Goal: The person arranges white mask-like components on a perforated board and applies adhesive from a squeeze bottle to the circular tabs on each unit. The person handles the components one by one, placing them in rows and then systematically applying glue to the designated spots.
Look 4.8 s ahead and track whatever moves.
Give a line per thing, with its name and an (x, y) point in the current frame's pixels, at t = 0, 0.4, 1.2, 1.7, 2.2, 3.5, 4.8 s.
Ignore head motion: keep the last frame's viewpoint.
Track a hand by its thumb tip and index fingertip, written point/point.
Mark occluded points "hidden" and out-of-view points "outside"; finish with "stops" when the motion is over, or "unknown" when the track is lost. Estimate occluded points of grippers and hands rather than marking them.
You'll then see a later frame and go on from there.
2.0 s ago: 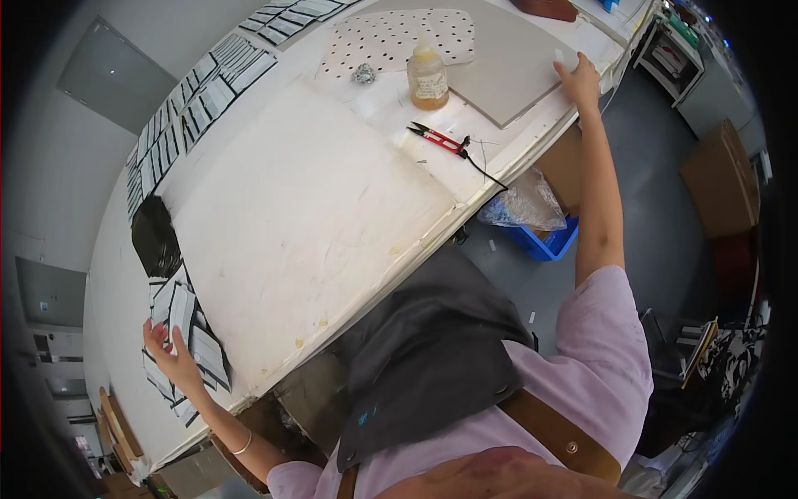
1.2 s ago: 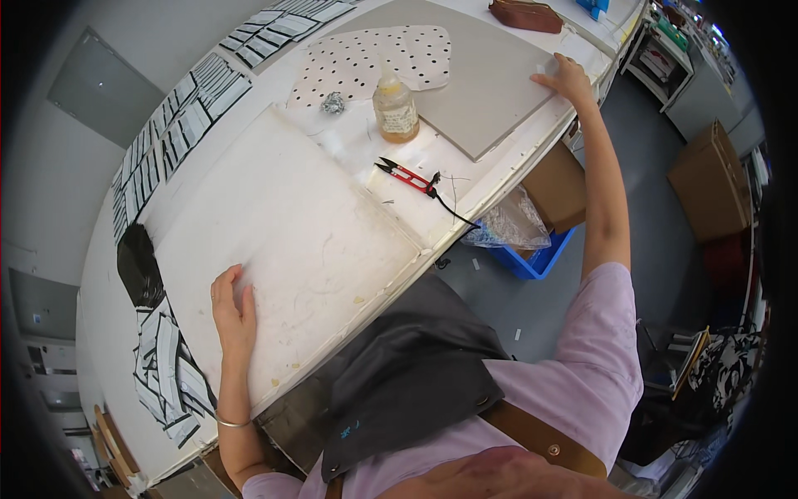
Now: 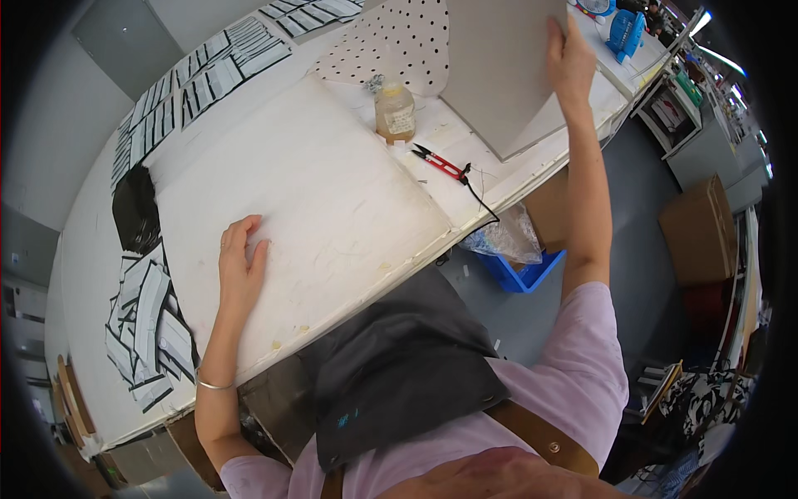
gray cardboard sheet: (501, 62) outside (259, 181) (257, 208) (283, 193) (244, 196) (244, 196)
glue squeeze bottle: (395, 112) (395, 112) (395, 112) (395, 112) (429, 82) (484, 73) (484, 73)
white black-edged panel: hidden hidden hidden hidden hidden (191, 331) (177, 322)
left hand: (265, 242)/(261, 219) (269, 243)/(257, 213) (146, 274)/(139, 274) (160, 291)/(145, 284) (155, 279)/(141, 277) (163, 295)/(137, 285) (142, 316)/(153, 306)

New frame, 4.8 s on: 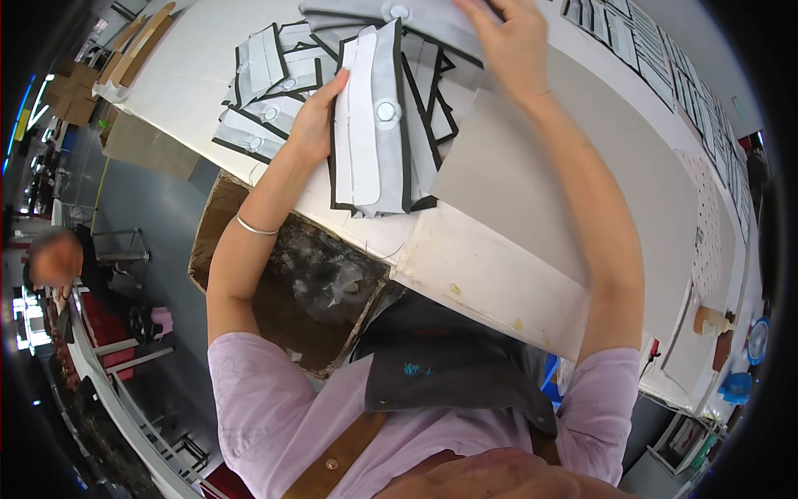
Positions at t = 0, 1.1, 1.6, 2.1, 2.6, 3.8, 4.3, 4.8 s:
white black-edged panel: (399, 15) (533, 151) (526, 237) (628, 292) (627, 266) (639, 293) stops
white black-edged panel: (421, 137) (518, 198) (518, 198) (518, 198) (544, 212) (527, 202) stops
white black-edged panel: (370, 119) (398, 115) (471, 177) (469, 179) (468, 162) (652, 200) (650, 210) (638, 220)
left hand: (344, 70)/(367, 77) outside/(458, 3) (525, 126)/(521, 145) (534, 152)/(522, 160) (524, 121)/(524, 141) (613, 235)/(634, 182) (559, 236)/(577, 195) (432, 172)/(446, 160)
right hand: (463, 8)/outside (581, 213)/(579, 196) (573, 272)/(569, 262) (665, 304)/(671, 285) (662, 274)/(664, 258) (692, 229)/(688, 218) (690, 242)/(691, 232) (685, 240)/(698, 230)

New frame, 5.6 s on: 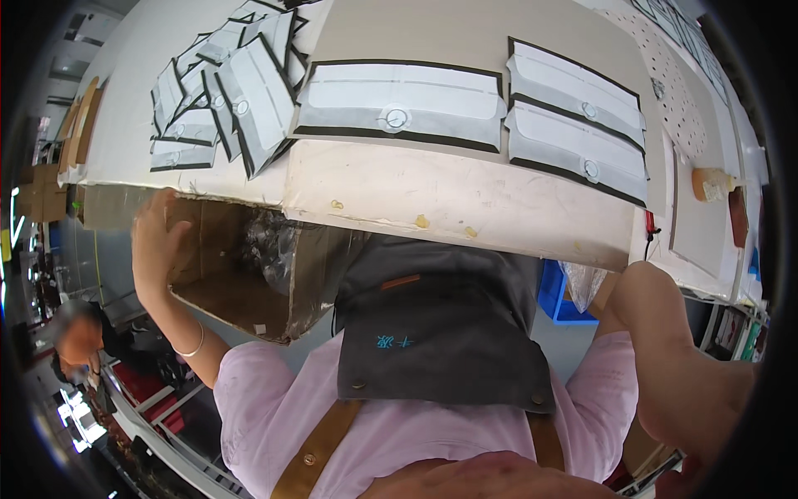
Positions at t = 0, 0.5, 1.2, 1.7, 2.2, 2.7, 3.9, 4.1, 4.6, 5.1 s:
white black-edged panel: (256, 102) (267, 119) (202, 80) (218, 98) (82, 138) (371, 9) (408, 47) stops
white black-edged panel: hidden hidden (244, 53) (247, 56) (213, 104) (221, 110) (216, 107) (218, 105) (209, 109) (154, 193)
left hand: (177, 212)/(173, 195) (267, 93)/(291, 76) (170, 78)/(185, 57) (186, 72)/(193, 63) (65, 146)/(60, 137) (314, 7)/outside (199, 105)/(192, 91) (206, 116)/(196, 95) (199, 114)/(183, 98) (206, 91)/(197, 80)

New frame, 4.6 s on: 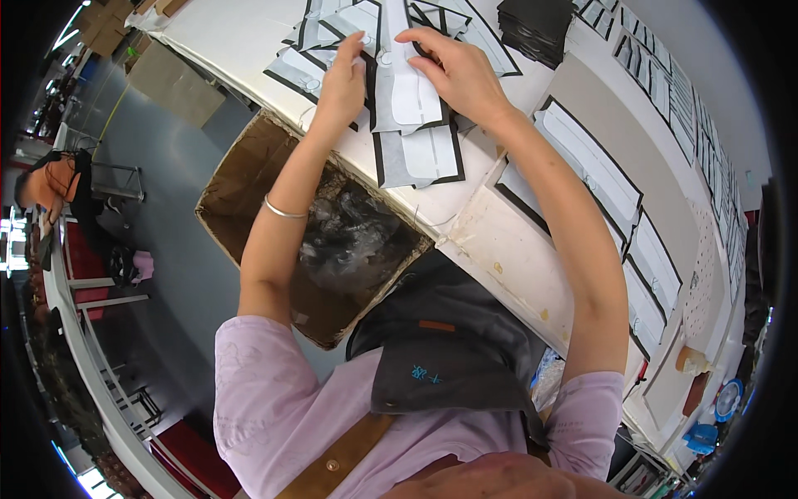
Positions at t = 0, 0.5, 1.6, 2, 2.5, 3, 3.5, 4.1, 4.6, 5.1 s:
white black-edged panel: (405, 72) (324, 110) (600, 130) stops
white black-edged panel: hidden hidden (387, 48) (399, 56) (381, 66) (437, 230) (671, 214) (661, 228) (678, 222) (678, 222)
white black-edged panel: hidden (420, 60) (420, 60) (420, 60) (420, 60) (427, 91) (438, 94) (441, 95) (434, 100) (383, 39)
left hand: (359, 59)/(356, 31) (370, 41)/(366, 24) (365, 14)/(372, 12) (365, 19)/(371, 20) (382, 37)/(372, 48) (396, 48)/(377, 58) (430, 99)/(456, 63) (430, 96)/(448, 66) (417, 83)/(411, 76) (404, 87)/(404, 82)
right hand: (416, 63)/(404, 44) (425, 120)/(400, 109) (613, 127)/(607, 114) (522, 70)/(521, 49) (392, 107)/(395, 103) (455, 191)/(463, 179) (706, 237)/(703, 229) (690, 253)/(691, 246) (605, 164)/(608, 140) (425, 119)/(428, 118)

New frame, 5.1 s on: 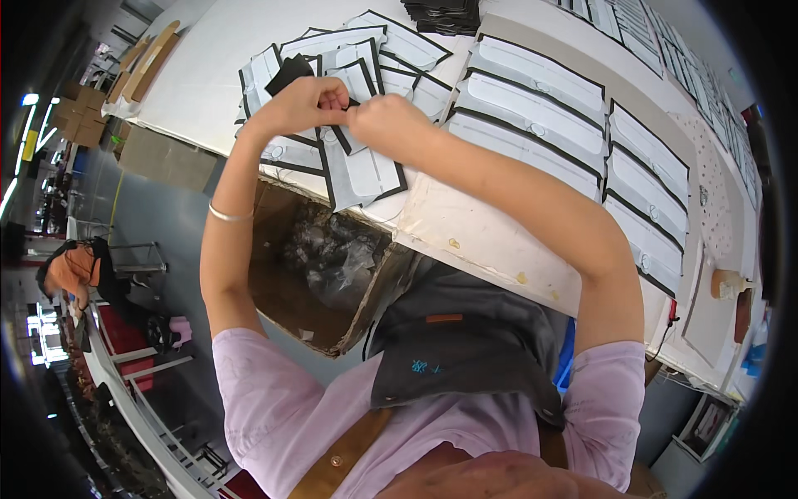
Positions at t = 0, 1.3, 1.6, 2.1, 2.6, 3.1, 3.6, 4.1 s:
white black-edged panel: (299, 77) (552, 43) (545, 44) stops
white black-edged panel: hidden hidden hidden hidden hidden (363, 63) (311, 74) (250, 256)
left hand: (339, 109)/(338, 104) (345, 148)/(376, 115) (347, 148)/(375, 118) (466, 78)/(448, 49) (410, 46)/(398, 20) (318, 75)/(313, 73) (308, 56)/(307, 48) (322, 60)/(305, 46)
right hand: (367, 130)/(369, 128) (591, 43)/(586, 37) (583, 40)/(578, 32) (579, 41)/(575, 37) (570, 40)/(569, 28) (378, 84)/(389, 78) (338, 104)/(353, 97) (306, 182)/(311, 176)

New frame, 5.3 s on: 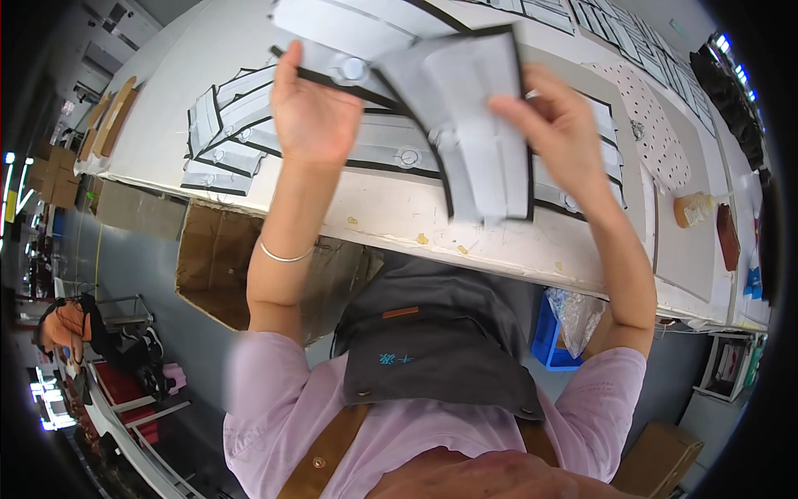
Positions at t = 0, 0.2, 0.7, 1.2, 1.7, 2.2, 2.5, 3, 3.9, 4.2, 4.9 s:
white black-edged panel: (474, 125) (598, 70) (560, 67) (555, 74) (554, 72) (552, 70) (552, 70) (552, 70) (552, 70) (552, 70) hidden
white black-edged panel: (362, 44) (313, 72) (295, 155) (296, 174) (389, 135) (398, 224) (396, 225) (401, 219) (398, 214) (395, 214) (440, 225)
white black-edged panel: (203, 121) (203, 121) (203, 121) (203, 121) (203, 121) (203, 121) (203, 121) (203, 121) (203, 110) (206, 109) (478, 157)
left hand: (296, 45)/(330, 15) (237, 72)/(256, 49) (231, 138)/(256, 115) (234, 146)/(259, 124) (299, 109)/(336, 83) (327, 225)/(295, 176) (322, 228)/(294, 176) (295, 190)/(282, 164) (218, 114)/(206, 116) (217, 123)/(213, 126) (454, 125)/(448, 25)
right hand: (503, 98)/(508, 87) (633, 9)/outside (546, 52)/(545, 48) (538, 60)/(532, 53) (506, 128)/(488, 97) (469, 211)/(467, 193) (461, 207)/(459, 186) (453, 275)/(446, 234) (472, 263)/(471, 225) (462, 257)/(458, 226) (488, 208)/(533, 168)

